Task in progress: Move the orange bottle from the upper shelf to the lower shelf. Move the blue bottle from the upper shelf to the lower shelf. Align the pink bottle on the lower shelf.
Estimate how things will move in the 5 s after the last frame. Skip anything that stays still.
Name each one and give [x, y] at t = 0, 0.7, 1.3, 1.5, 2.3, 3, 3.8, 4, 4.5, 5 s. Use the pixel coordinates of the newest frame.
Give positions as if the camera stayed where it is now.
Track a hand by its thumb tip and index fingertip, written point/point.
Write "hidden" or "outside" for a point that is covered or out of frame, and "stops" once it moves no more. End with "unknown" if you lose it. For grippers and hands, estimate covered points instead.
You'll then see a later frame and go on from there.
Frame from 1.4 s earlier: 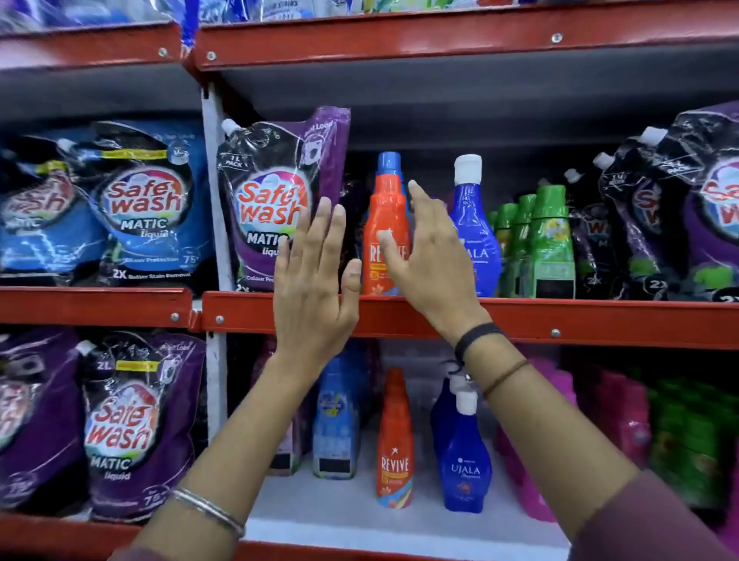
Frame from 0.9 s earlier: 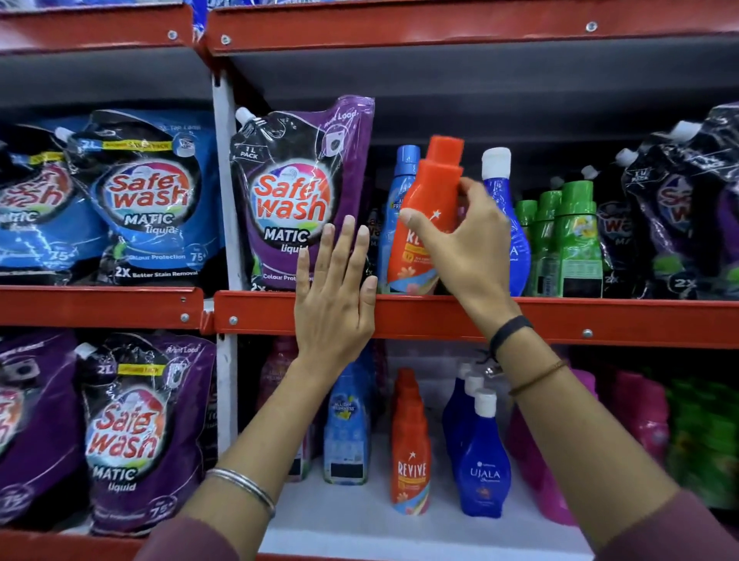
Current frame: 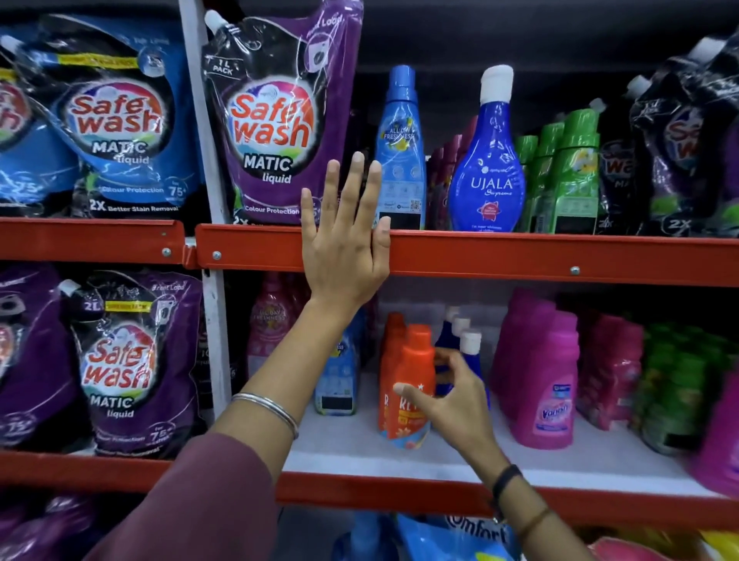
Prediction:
orange Revive bottle: [410, 387] [396, 415] [401, 417] stops
blue Ujala bottle with white cap: [488, 162] [488, 162] [488, 162] [492, 162] [545, 330] [477, 418] stops
pink Vanish bottle: [723, 437] [723, 437] [723, 437] [723, 437] [723, 437] [723, 437] [723, 437] outside outside [609, 393]
left hand: [382, 214]/[370, 165] [382, 215]/[370, 166] [444, 222]/[434, 163] [444, 221]/[434, 164] [452, 234]/[444, 180] [462, 223]/[453, 176] [507, 213]/[497, 162] stops
right hand: [396, 387]/[424, 355] [382, 414]/[412, 379] [499, 147]/[529, 118] [475, 151]/[494, 132] [531, 312]/[543, 271] [472, 412]/[480, 383] [726, 369]/outside [726, 401]/outside [710, 426]/outside [564, 403]/[624, 389]

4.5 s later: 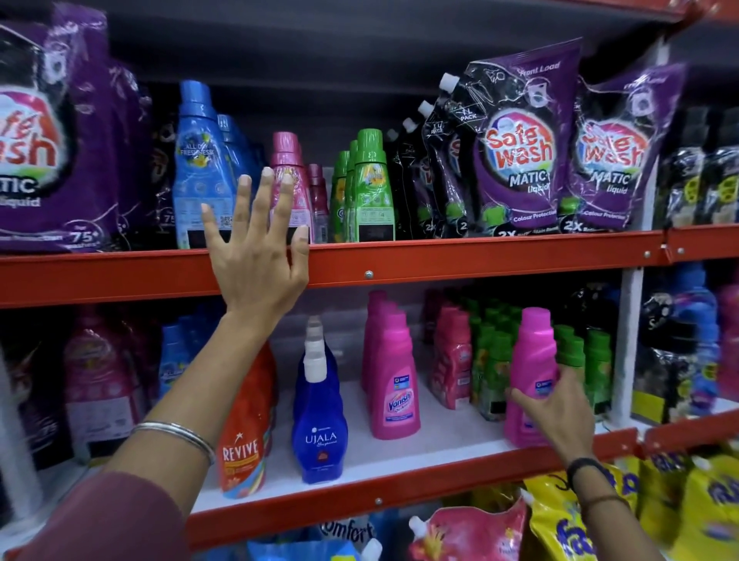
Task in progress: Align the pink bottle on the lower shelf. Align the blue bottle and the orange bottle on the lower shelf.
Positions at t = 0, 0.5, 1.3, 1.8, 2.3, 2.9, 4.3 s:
pink Vanish bottle: [532, 377] [416, 380] [402, 394] [408, 392] [406, 393] stops
left hand: [298, 225]/[282, 176] [297, 226]/[282, 178] [336, 310]/[332, 265] [389, 409]/[383, 382] [382, 407]/[388, 384] [306, 438]/[310, 403] [182, 448]/[206, 416]
right hand: [509, 391]/[550, 378] [390, 395]/[440, 372] [422, 393]/[430, 394] [456, 396]/[428, 394] [458, 400]/[427, 396] [378, 441]/[360, 418] [260, 447]/[255, 425]

